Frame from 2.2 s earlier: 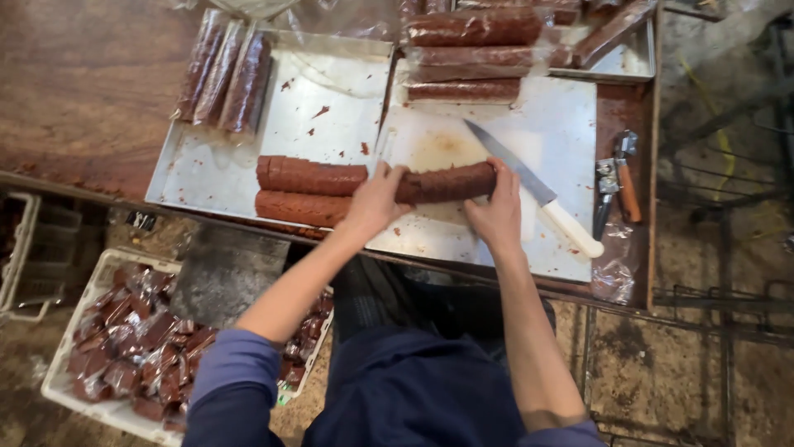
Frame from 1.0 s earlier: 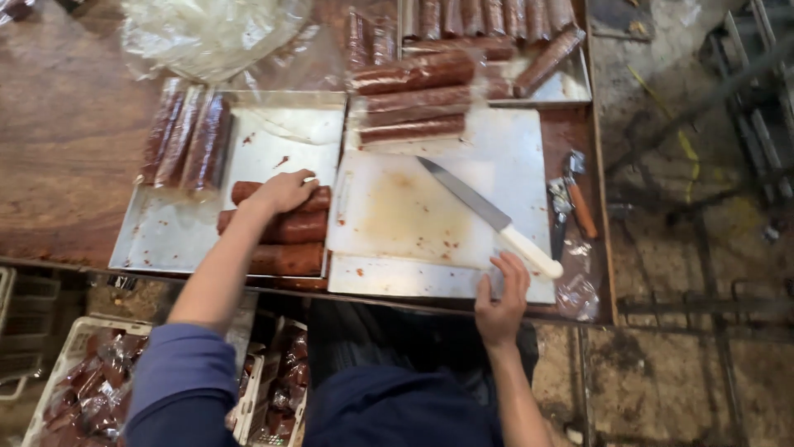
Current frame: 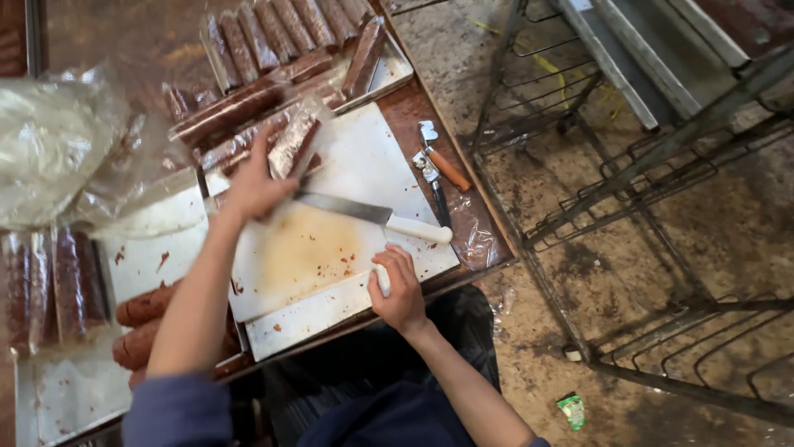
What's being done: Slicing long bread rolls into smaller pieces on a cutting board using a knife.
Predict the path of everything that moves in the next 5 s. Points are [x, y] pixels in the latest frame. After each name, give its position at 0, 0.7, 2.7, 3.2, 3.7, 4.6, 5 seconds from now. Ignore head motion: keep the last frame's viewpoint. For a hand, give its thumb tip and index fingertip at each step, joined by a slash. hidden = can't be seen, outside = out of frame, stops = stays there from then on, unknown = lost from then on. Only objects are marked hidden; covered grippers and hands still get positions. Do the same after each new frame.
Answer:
brown bread roll: [288, 151] [377, 247] [365, 276] [379, 280] [377, 277] [316, 258] [311, 259]
clear plastic wrapper: [293, 143] [380, 246] [286, 158] [91, 160] hidden hidden hidden
white-handled knife: [377, 216] [377, 216] [377, 216] [377, 216] [377, 216] [373, 216] [399, 241]
left hand: [299, 187]/[273, 124] [399, 278]/[385, 217] [236, 121]/[259, 128] [58, 153]/[27, 161] [343, 271]/[314, 234] [331, 276]/[321, 227] [348, 251]/[332, 201]
right hand: [374, 270]/[372, 261] [421, 238]/[375, 239] [373, 256]/[354, 241] [384, 262]/[365, 245] [379, 257]/[364, 240] [410, 245]/[398, 211] [415, 271]/[428, 266]

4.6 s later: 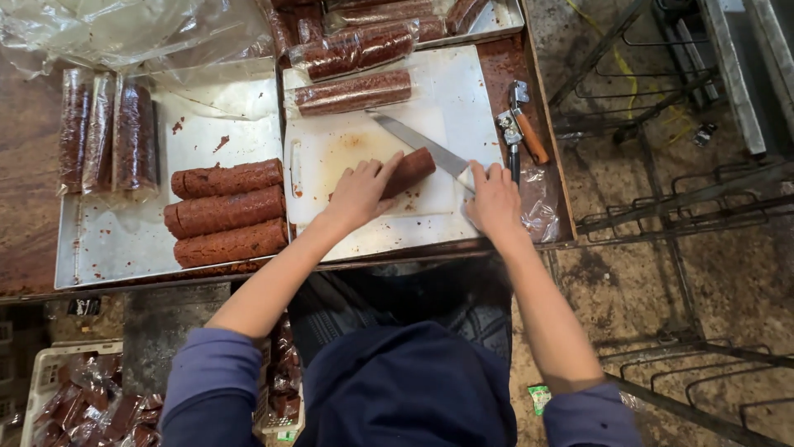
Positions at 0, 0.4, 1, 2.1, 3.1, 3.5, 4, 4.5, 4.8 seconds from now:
white-handled knife: [447, 161] [469, 191] [436, 195] [439, 205] [401, 164] [436, 237] [419, 215] [399, 179] [435, 246]
left hand: [393, 205]/[400, 154] [418, 186]/[427, 131] [417, 185]/[438, 150] [401, 193]/[416, 144] [403, 187]/[405, 139] [404, 190]/[409, 141] [397, 196]/[405, 156] [395, 189]/[399, 145] [394, 198]/[394, 151]
right hand: [472, 200]/[473, 164] [478, 224]/[489, 224] [446, 236]/[462, 241] [448, 240]/[465, 243] [415, 207]/[428, 207] [445, 268]/[466, 274] [436, 257]/[456, 260] [414, 224]/[428, 226] [448, 292]/[468, 296]

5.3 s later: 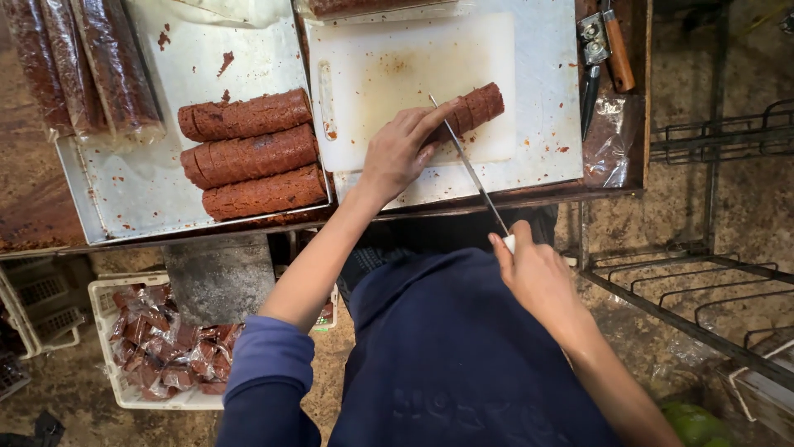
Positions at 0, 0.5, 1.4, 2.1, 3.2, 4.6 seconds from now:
brown bread roll: [440, 124] [441, 121] [459, 122] [456, 119] [462, 119] [468, 111]
white-handled knife: [489, 204] [441, 119] [536, 178] [581, 184] [456, 124] [469, 183]
left hand: [436, 146]/[449, 106] [435, 136]/[450, 101] [435, 156]/[443, 103] [445, 150]/[446, 92] [447, 134]/[459, 96] [433, 133]/[437, 106]
right hand: [492, 242]/[513, 242] [442, 161]/[460, 162] [537, 213]/[548, 215] [574, 225]/[572, 227] [460, 162]/[473, 156] [473, 216]/[486, 215]

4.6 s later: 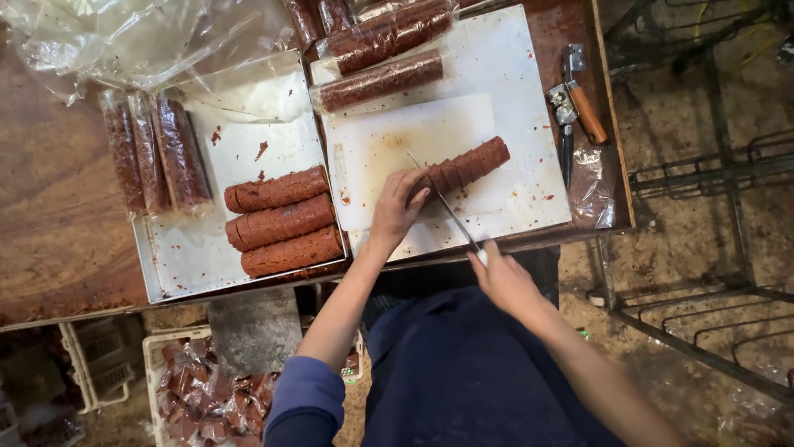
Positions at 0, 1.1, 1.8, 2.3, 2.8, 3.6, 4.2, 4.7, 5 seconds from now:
brown bread roll: [454, 173] [454, 178] [452, 175] [451, 175] [455, 176] [453, 183] [443, 181] [236, 228] [217, 238]
white-handled knife: [465, 232] [426, 193] [475, 260] [467, 260] [430, 221] [544, 176] [526, 153] stops
left hand: [428, 192]/[427, 172] [423, 202]/[425, 180] [421, 211]/[414, 188] [422, 211]/[420, 189] [415, 209]/[409, 187] [417, 216]/[410, 177] [430, 215]/[412, 180] [246, 271]/[213, 259] [232, 265]/[204, 265]
right hand: [470, 261]/[484, 259] [431, 220]/[445, 213] [480, 288]/[494, 289] [471, 286]/[487, 288] [438, 246]/[453, 247] [557, 206]/[569, 193] [472, 193]/[465, 150] [263, 220]/[222, 203] [228, 216]/[195, 206]

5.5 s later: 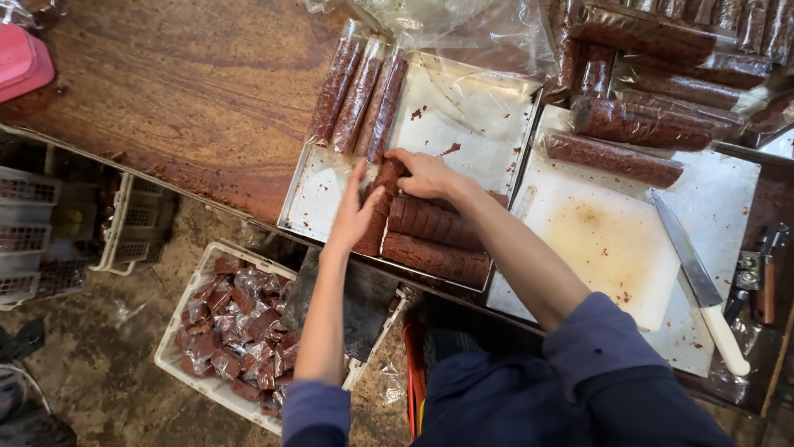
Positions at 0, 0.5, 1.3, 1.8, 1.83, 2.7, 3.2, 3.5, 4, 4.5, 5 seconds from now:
brown bread roll: [383, 106] [386, 93] [517, 63] [674, 305] [674, 304] [607, 314] [633, 330] [623, 327] [624, 329] [623, 318] [697, 349]
clear plastic wrapper: [383, 103] [387, 90] [522, 61] [688, 305] [687, 304] outside outside outside hidden hidden hidden
left hand: [389, 191]/[367, 164] [383, 127]/[373, 112] [507, 122]/[545, 36] [682, 354]/[696, 290] [679, 355]/[696, 287] outside [444, 1]/outside outside/[389, 18] [647, 153]/[673, 143] outside [739, 389]/[737, 306]
right hand: [400, 183]/[386, 153] [527, 279]/[531, 255] [632, 372]/[625, 362] [689, 325]/[660, 289] [690, 323]/[659, 290] [649, 325]/[618, 301] [674, 336]/[641, 304] [665, 337]/[635, 298] [666, 336]/[634, 297] [645, 327]/[619, 300] [752, 356]/[716, 316]

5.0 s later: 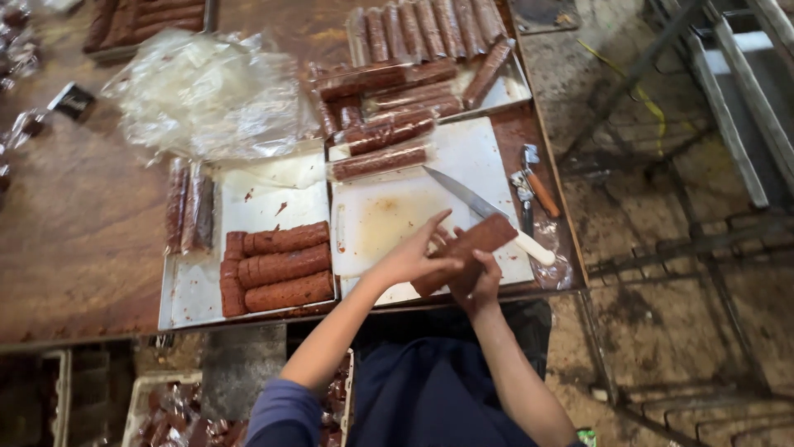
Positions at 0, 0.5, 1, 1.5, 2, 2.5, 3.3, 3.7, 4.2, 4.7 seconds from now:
white-handled knife: [494, 216] [494, 217] [486, 242] [474, 235] [492, 242] [492, 242] [495, 241] [492, 239] [527, 256] [510, 275]
brown bread roll: [464, 255] [403, 240] [402, 240] [405, 241] [404, 241] [404, 240] [422, 238] [419, 235] [414, 236] [412, 236]
left hand: [462, 263]/[448, 210] [408, 261]/[407, 215] [412, 258]/[404, 219] [416, 255]/[405, 222] [416, 254]/[403, 223] [417, 253]/[402, 223] [423, 258]/[423, 218] [425, 255]/[422, 217] [434, 252]/[424, 211] [437, 237]/[440, 206]
right hand: [470, 237]/[453, 224] [499, 242]/[502, 213] [477, 265]/[480, 266] [460, 260]/[456, 258] [475, 258]/[474, 259] [475, 257]/[474, 258] [475, 256]/[473, 257] [471, 255]/[471, 256] [507, 277]/[513, 284] [499, 292]/[501, 293]

